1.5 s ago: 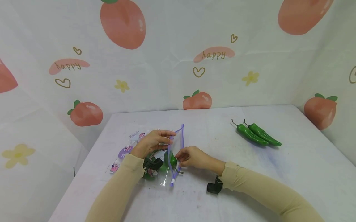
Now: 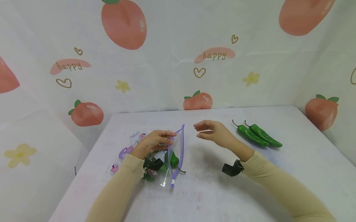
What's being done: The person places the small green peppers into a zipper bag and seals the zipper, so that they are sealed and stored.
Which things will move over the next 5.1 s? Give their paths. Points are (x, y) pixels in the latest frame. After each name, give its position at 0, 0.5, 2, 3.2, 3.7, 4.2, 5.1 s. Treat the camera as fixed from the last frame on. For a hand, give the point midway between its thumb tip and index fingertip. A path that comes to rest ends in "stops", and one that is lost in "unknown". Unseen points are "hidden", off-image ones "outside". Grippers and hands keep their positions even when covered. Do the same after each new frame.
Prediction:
small green pepper: (252, 136) hidden (250, 135) (248, 137) (246, 137) (243, 135) (230, 138)
right hand: (194, 132) (214, 122) (244, 129) (243, 135) (241, 134) (237, 131) (225, 134)

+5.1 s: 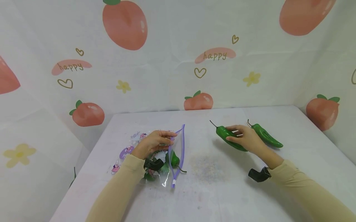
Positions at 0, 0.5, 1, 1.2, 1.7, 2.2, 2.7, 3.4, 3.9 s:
small green pepper: (230, 138) (222, 145) (215, 149) (212, 152) (207, 156) (201, 160) (197, 162) (191, 163) (189, 163)
right hand: (226, 134) (217, 141) (210, 147) (207, 150) (202, 155) (197, 160) (194, 162) (190, 163) (192, 165)

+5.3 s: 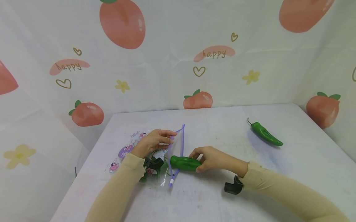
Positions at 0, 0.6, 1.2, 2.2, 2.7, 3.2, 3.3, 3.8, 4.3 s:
small green pepper: (185, 163) (183, 162) (177, 159) (171, 160) stops
right hand: (191, 167) (188, 165) (183, 163) (177, 167) (177, 169) (180, 161) (181, 157) (195, 138) (218, 118)

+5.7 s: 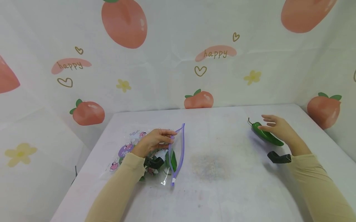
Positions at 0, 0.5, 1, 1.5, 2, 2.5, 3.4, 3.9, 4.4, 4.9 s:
small green pepper: (266, 135) (265, 134) (264, 133) (264, 132) (263, 129) (260, 126) (247, 125) (238, 129) (230, 134) (223, 140)
right hand: (260, 121) (262, 130) (264, 133) (264, 133) (264, 130) (263, 129) (249, 128) (240, 132) (230, 137) (223, 143)

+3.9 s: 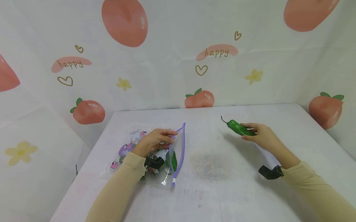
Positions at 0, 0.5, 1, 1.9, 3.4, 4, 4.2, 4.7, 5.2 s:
small green pepper: (240, 129) (231, 134) (224, 141) (212, 149) (199, 158) (195, 159) (192, 159) (187, 158) (183, 156)
right hand: (241, 132) (231, 137) (224, 143) (212, 152) (200, 161) (197, 164) (196, 164) (191, 164) (186, 162)

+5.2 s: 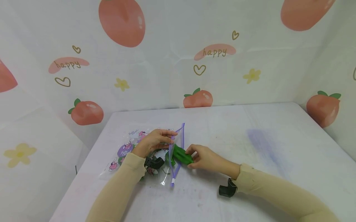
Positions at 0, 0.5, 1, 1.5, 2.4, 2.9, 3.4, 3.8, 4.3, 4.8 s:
clear printed zipper bag: (156, 155) (156, 155) (156, 155) (156, 155) (156, 155) (156, 155) (156, 155) (156, 155) (153, 154) (149, 153)
small green pepper: (182, 155) (178, 154) (175, 155) stops
left hand: (173, 139) (173, 139) (173, 139) (173, 138) (173, 139) (173, 139) (173, 139) (173, 137) (162, 132) (173, 179)
right hand: (185, 162) (180, 162) (177, 163) (176, 165) (178, 164) (177, 184) (173, 182) (173, 182) (174, 180) (176, 177)

